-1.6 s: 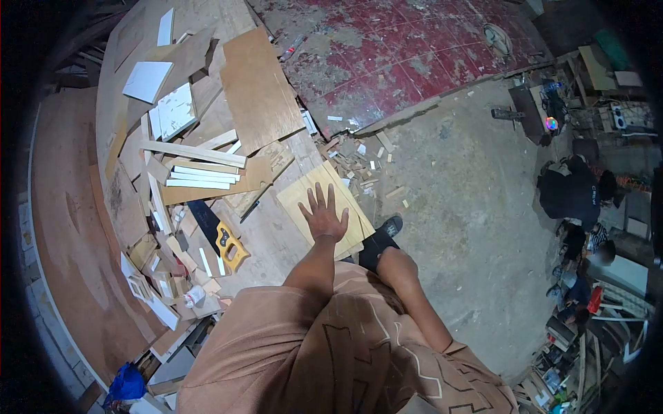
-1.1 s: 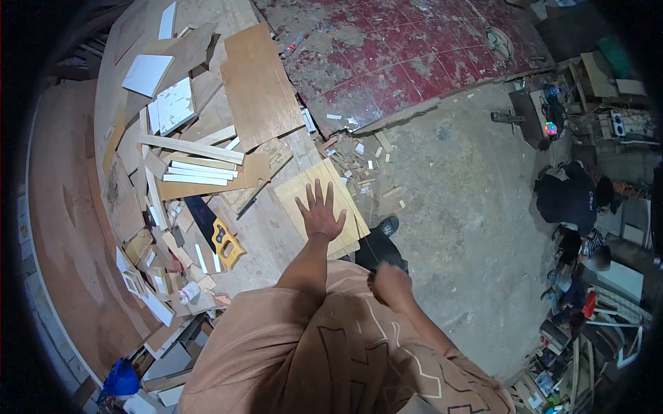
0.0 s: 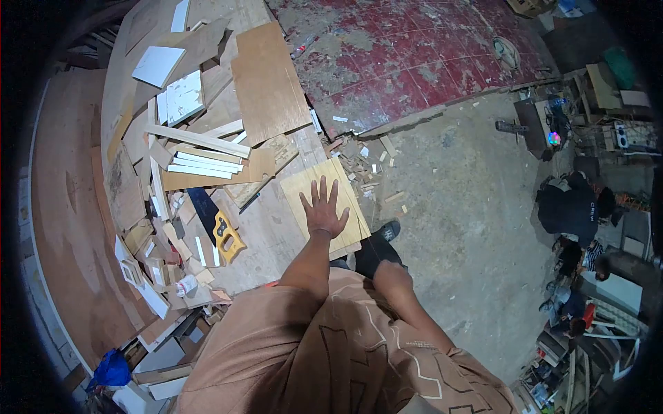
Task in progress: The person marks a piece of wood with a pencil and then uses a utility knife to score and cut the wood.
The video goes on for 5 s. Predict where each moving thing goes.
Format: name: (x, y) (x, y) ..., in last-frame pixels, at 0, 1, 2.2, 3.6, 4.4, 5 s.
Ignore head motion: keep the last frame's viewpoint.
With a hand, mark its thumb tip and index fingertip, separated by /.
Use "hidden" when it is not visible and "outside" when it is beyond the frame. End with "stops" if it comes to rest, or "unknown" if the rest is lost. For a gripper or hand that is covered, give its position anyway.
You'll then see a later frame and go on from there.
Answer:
right hand: (380, 269)/(382, 267) (382, 266)/(384, 264) (366, 291)/(373, 283) (351, 243)/(359, 239) (378, 264)/(381, 259) (371, 274)/(378, 269)

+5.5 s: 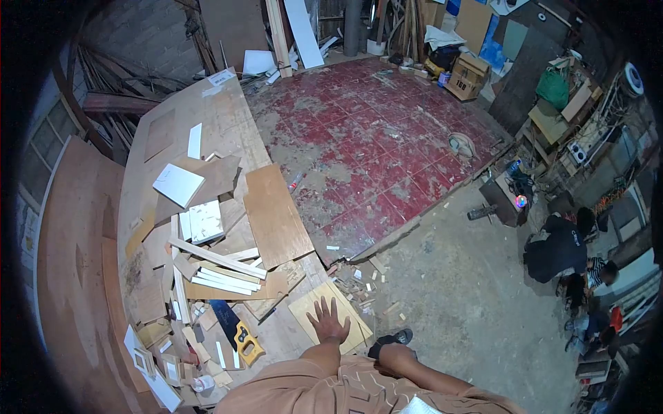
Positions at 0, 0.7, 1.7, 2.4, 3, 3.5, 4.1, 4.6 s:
thin-bladed cutting tool: hidden hidden (366, 331) (367, 336) (377, 341) (378, 343) (382, 343) hidden
right hand: (381, 364)/(386, 360) (366, 351)/(369, 348) (368, 343)/(372, 343) (369, 347)/(371, 348) (383, 357)/(387, 356) (383, 355)/(385, 357) (391, 359)/(392, 359) (382, 359)/(386, 358)

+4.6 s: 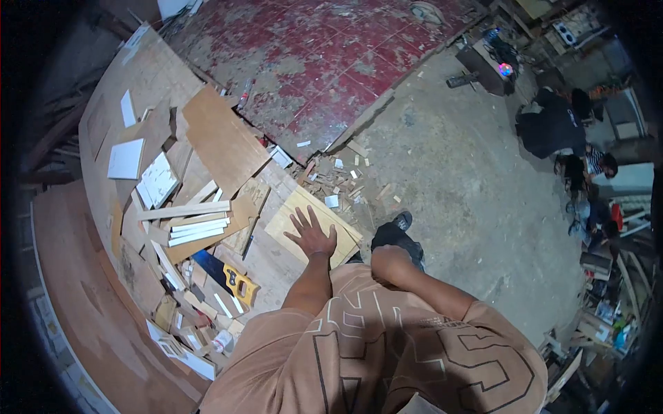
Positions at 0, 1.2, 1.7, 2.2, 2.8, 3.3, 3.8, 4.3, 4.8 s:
right hand: (376, 266)/(381, 263) (379, 270)/(381, 266) (378, 270)/(381, 267) (377, 275)/(380, 269) (383, 268)/(386, 268) (368, 258)/(371, 257) (381, 267)/(384, 267) (371, 256)/(373, 257) (369, 250)/(370, 250)

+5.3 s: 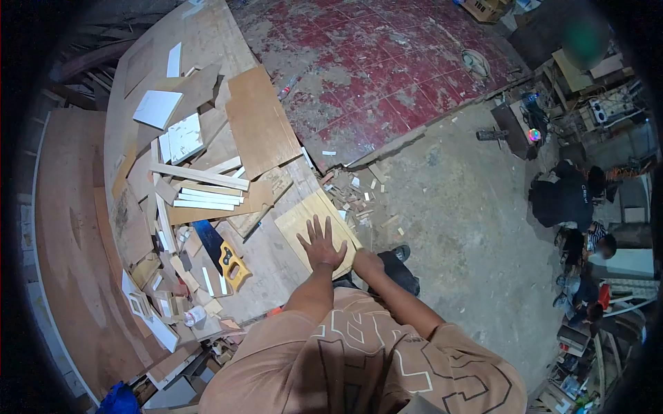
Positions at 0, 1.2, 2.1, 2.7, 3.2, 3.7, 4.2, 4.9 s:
thin-bladed cutting tool: (356, 247) hidden (364, 260) (365, 260) (366, 261) hidden hidden (362, 253)
right hand: (358, 258)/(359, 258) (383, 290)/(387, 289) (369, 275)/(372, 275) (375, 276)/(376, 276) (376, 269)/(377, 268) (381, 289)/(382, 289) (378, 278)/(380, 280) (365, 268)/(367, 269)

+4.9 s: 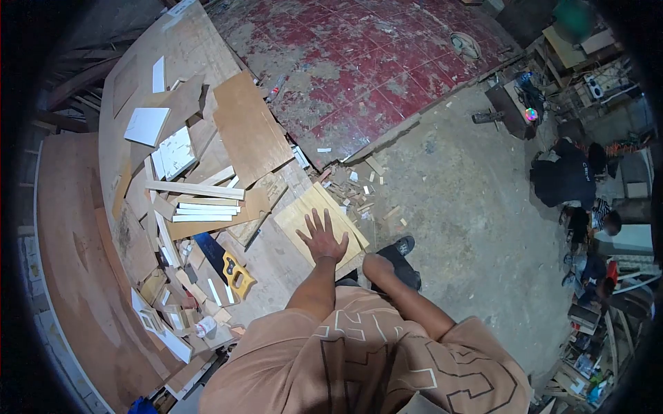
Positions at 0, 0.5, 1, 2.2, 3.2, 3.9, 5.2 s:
thin-bladed cutting tool: (364, 252) (375, 256) (376, 258) (372, 263) hidden (373, 258) (375, 263)
right hand: (368, 266)/(370, 266) (387, 273)/(389, 269) (382, 278)/(385, 272) (378, 274)/(379, 273) (389, 289)/(391, 291) (375, 269)/(376, 269) (381, 276)/(381, 277)

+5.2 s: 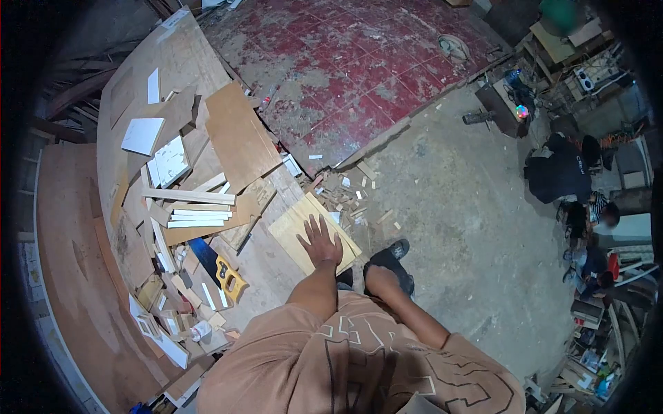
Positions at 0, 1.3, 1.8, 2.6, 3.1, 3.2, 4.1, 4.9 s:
thin-bladed cutting tool: (365, 264) hidden (358, 259) (355, 251) (353, 246) (350, 246) hidden hidden
right hand: (371, 277)/(371, 278) (369, 271)/(370, 273) (363, 267)/(364, 270) (377, 283)/(378, 284) (353, 258)/(357, 255) (349, 261)/(356, 257) (345, 267)/(353, 265) (349, 259)/(352, 257)

